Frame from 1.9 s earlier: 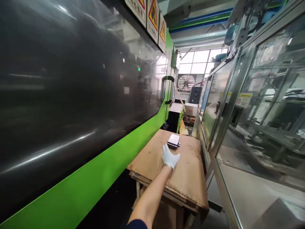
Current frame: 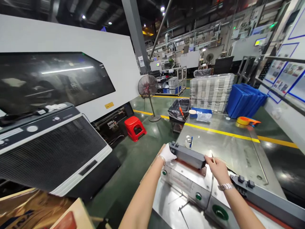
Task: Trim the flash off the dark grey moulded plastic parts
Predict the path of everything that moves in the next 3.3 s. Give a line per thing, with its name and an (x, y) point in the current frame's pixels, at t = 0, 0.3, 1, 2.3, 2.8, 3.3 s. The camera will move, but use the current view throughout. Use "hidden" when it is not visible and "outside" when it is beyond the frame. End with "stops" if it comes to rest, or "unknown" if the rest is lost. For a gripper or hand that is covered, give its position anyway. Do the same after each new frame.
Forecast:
small trimming knife: hidden hidden (201, 202) (168, 140) (170, 135) (204, 228)

